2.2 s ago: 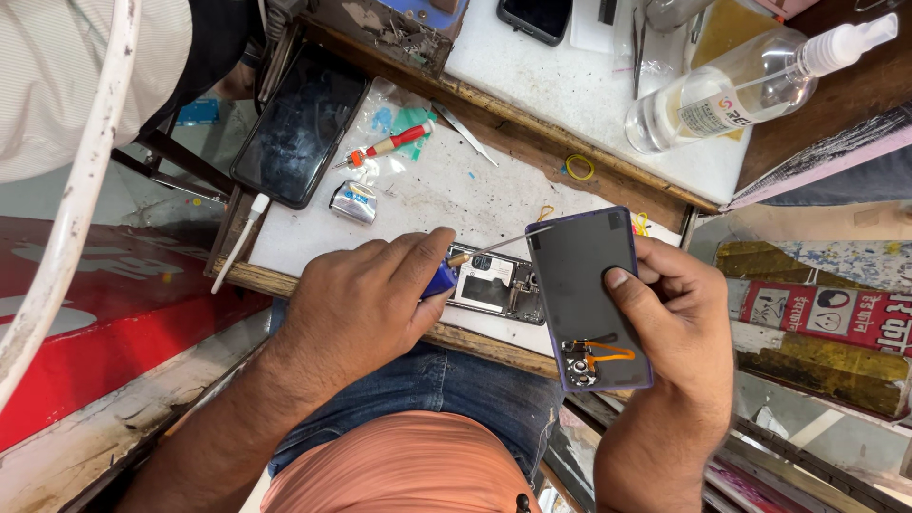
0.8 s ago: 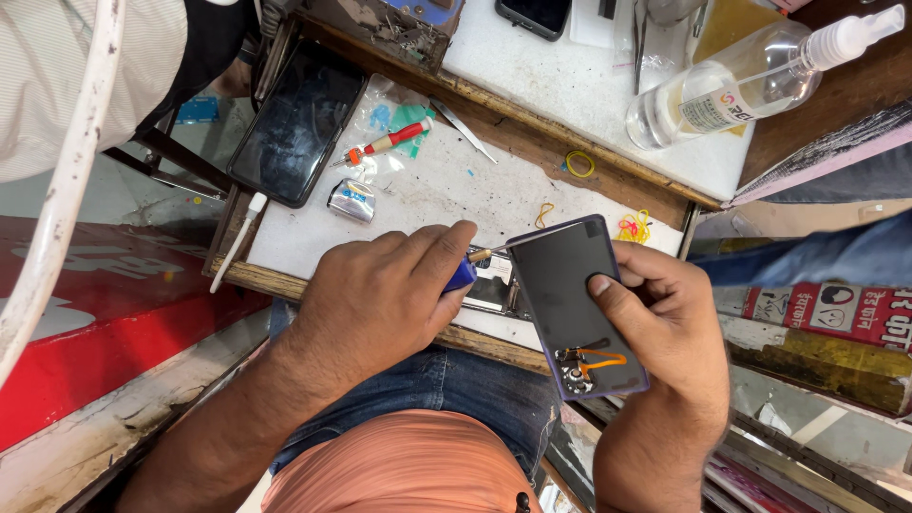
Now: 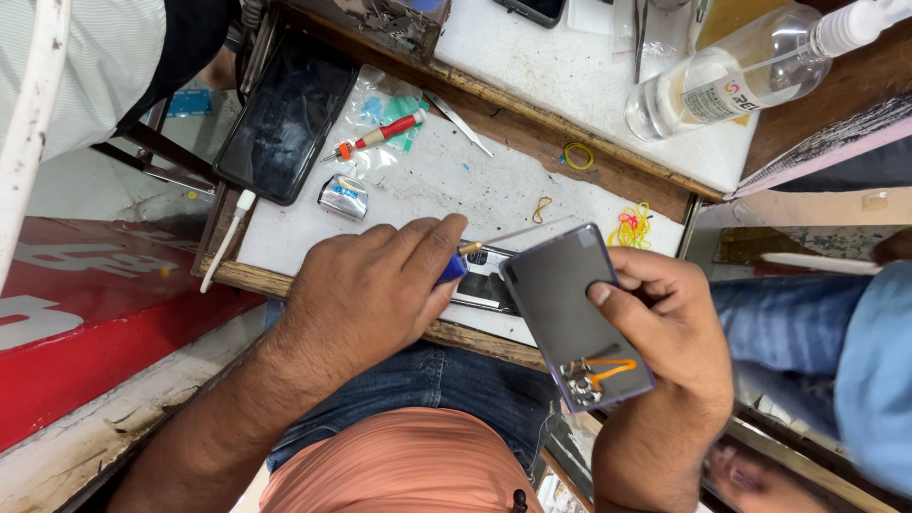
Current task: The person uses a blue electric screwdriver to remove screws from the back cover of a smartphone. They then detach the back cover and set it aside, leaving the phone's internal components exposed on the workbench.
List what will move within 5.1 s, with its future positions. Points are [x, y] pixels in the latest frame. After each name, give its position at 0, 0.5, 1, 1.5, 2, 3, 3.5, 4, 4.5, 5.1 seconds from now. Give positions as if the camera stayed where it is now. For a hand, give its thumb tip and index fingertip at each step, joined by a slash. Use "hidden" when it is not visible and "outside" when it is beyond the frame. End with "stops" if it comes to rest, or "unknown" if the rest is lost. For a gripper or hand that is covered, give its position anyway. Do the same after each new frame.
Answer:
blue electric screwdriver: [449, 269] [446, 279] [448, 274] [420, 225] [428, 176] stops
dark purple phone back cover: [576, 316] [580, 317] [580, 321] [579, 294] [565, 256] [493, 281] stops
left hand: [452, 295]/[453, 218] [447, 303]/[453, 225] [446, 299]/[455, 224] [433, 246]/[420, 178] [501, 225]/[498, 176] [478, 300]/[476, 279] stops
right hand: [598, 294]/[579, 264] [598, 292]/[578, 266] [595, 293]/[572, 269] [607, 272]/[596, 248] [597, 261]/[599, 230] [550, 271]/[537, 255] [546, 276]/[534, 262] [553, 277]/[534, 263] stops

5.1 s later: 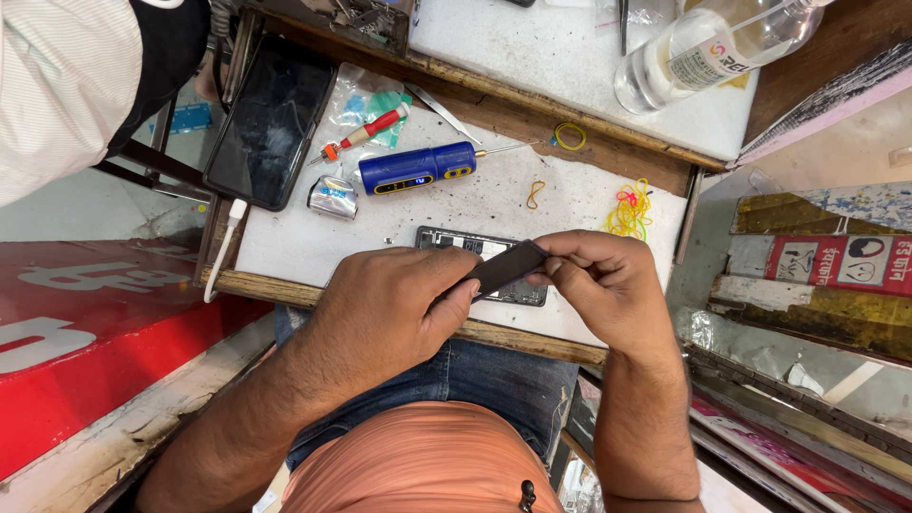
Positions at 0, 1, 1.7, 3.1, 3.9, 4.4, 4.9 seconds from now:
right hand: [555, 261]/[537, 251] [558, 263]/[535, 246] [553, 257]/[538, 242] [563, 230]/[558, 212] [566, 249]/[548, 238] stops

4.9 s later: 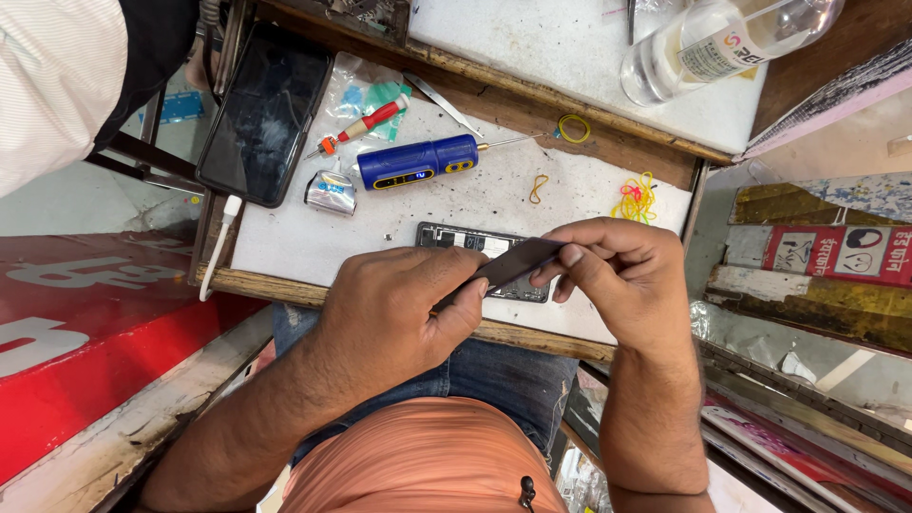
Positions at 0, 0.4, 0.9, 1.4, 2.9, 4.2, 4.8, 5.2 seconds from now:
dark purple phone back cover: [497, 271] [499, 268] [502, 265] [504, 263] [522, 261] [517, 264] [506, 248] [474, 202]
left hand: [484, 291]/[474, 270] [483, 288]/[474, 268] [484, 286]/[475, 271] [485, 284]/[480, 267] [499, 298]/[503, 266] [501, 288]/[499, 266] [484, 253]/[478, 241] [452, 196]/[450, 161]
right hand: [568, 246]/[551, 236] [570, 249]/[552, 237] [578, 243]/[556, 231] [575, 237]/[556, 227] [573, 225]/[573, 210] [589, 227]/[577, 217] [632, 197]/[641, 197] [577, 256]/[570, 256]

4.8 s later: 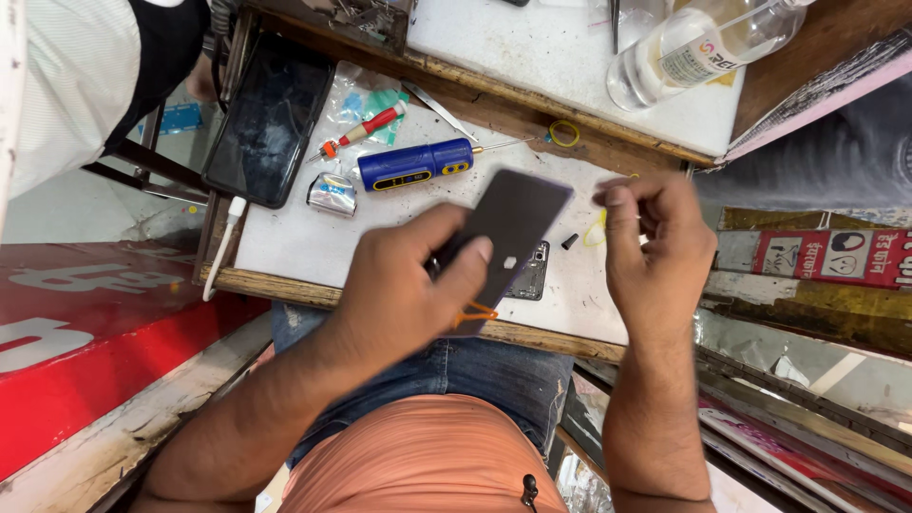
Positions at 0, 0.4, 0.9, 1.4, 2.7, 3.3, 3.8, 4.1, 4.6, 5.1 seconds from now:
dark purple phone back cover: [502, 245] [470, 203] [476, 197] [479, 201] [482, 219] [520, 252] [546, 264] [548, 263] [553, 262] [513, 213]
left hand: [480, 250]/[475, 239] [449, 197]/[446, 164] [449, 199]/[444, 174] [459, 217]/[453, 195] [454, 246]/[455, 220] [476, 299]/[485, 291] [489, 297]/[508, 262] [489, 295]/[514, 257] [495, 294]/[528, 250] [484, 267]/[485, 219]
right hand: [620, 196]/[629, 196] [570, 256]/[563, 256] [523, 303]/[511, 298] [538, 283]/[527, 292] [556, 272]/[530, 271] [606, 228]/[592, 224] [613, 229]/[599, 216] [622, 221]/[615, 209] [616, 214]/[617, 223] [548, 279]/[548, 280]

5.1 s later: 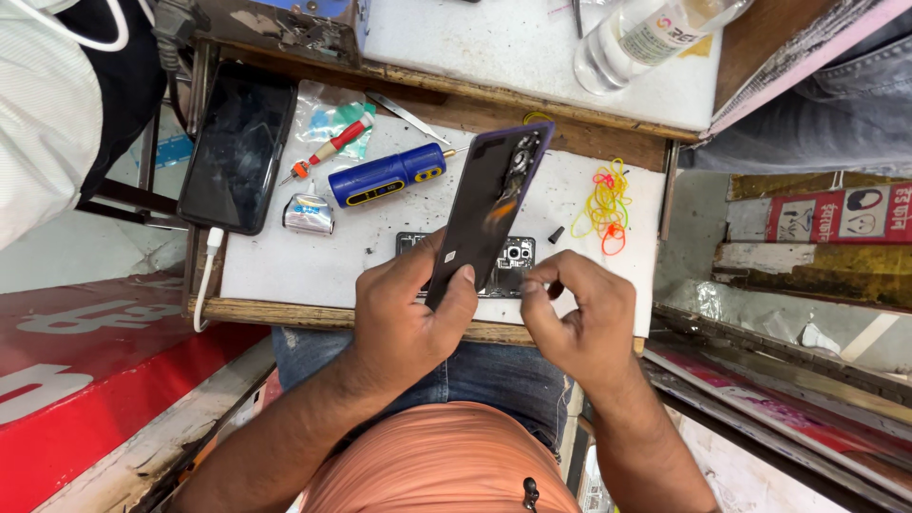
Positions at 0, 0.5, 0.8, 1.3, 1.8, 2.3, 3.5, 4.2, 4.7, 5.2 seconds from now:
dark purple phone back cover: [489, 214] [529, 239] [498, 217] [520, 242] [524, 247] [524, 245] [522, 235] [502, 224] [502, 227] [508, 231]
left hand: [465, 271]/[461, 224] [482, 291]/[499, 246] [474, 275]/[471, 224] [492, 293]/[499, 245] [494, 292]/[499, 250] [492, 290]/[497, 252] [479, 280]/[493, 233] [482, 271]/[489, 231] stops
right hand: [536, 276]/[536, 277] [584, 196]/[590, 198] [541, 244]/[548, 246] [590, 198]/[575, 195] [592, 206]/[586, 204] [587, 222]/[587, 211] [566, 210]/[570, 215] [554, 195]/[544, 185] [557, 201]/[547, 189] [562, 204]/[551, 194]

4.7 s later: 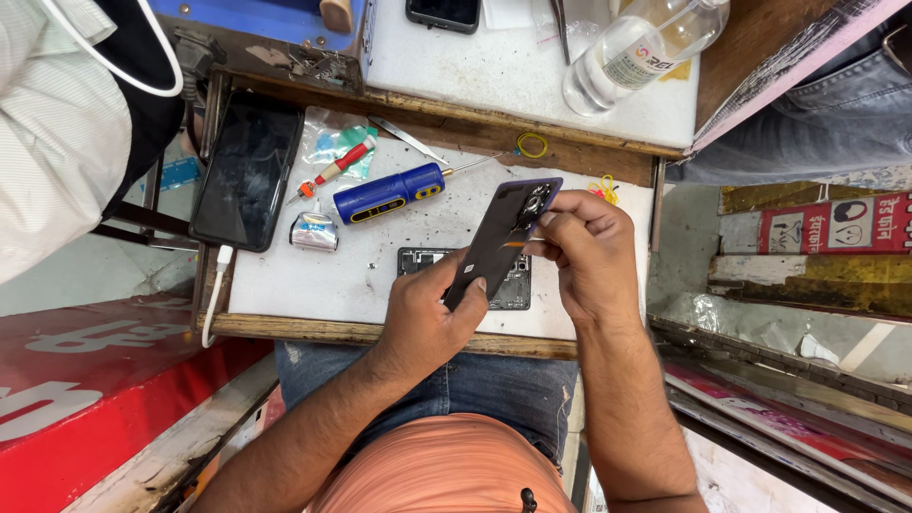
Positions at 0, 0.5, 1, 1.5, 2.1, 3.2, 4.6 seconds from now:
dark purple phone back cover: [499, 242] [505, 246] [504, 244] [499, 242] [501, 244] [509, 250] [525, 275]
left hand: [481, 284]/[485, 249] [484, 289]/[487, 250] [482, 288]/[485, 254] [479, 285]/[482, 250] [478, 286]/[479, 250] [483, 293]/[488, 258] [492, 320]/[501, 286]
right hand: [552, 216]/[541, 205] [556, 219]/[546, 209] [551, 222]/[542, 209] [548, 227]/[537, 210] [543, 222]/[536, 210] [561, 219]/[566, 215] [554, 260]/[565, 217]

